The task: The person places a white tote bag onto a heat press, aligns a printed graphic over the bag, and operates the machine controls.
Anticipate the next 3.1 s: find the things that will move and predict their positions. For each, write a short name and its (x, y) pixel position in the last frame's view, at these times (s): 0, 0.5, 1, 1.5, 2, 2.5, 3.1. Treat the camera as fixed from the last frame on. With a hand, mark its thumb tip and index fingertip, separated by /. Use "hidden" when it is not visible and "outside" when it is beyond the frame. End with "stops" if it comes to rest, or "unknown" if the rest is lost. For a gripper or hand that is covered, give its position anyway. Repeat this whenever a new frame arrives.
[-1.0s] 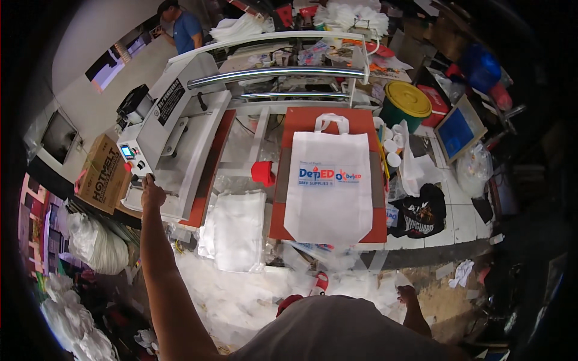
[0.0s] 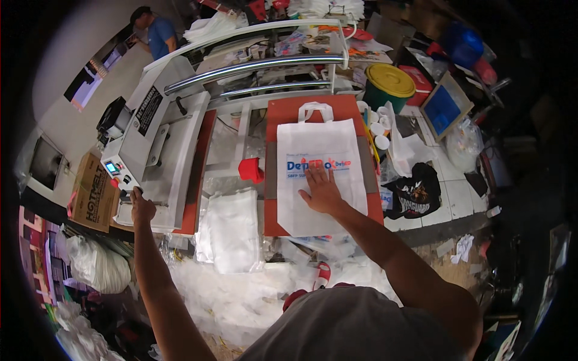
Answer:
white heat press head with control panel: (154, 147) (154, 147) (149, 156) (147, 151) (168, 154) (210, 158) (286, 150)
left hand: (147, 199)/(133, 184) (148, 199)/(134, 185) (149, 202)/(136, 185) (147, 199)/(138, 186) (172, 198)/(161, 182) (199, 295)/(199, 297) (195, 300)/(197, 302)

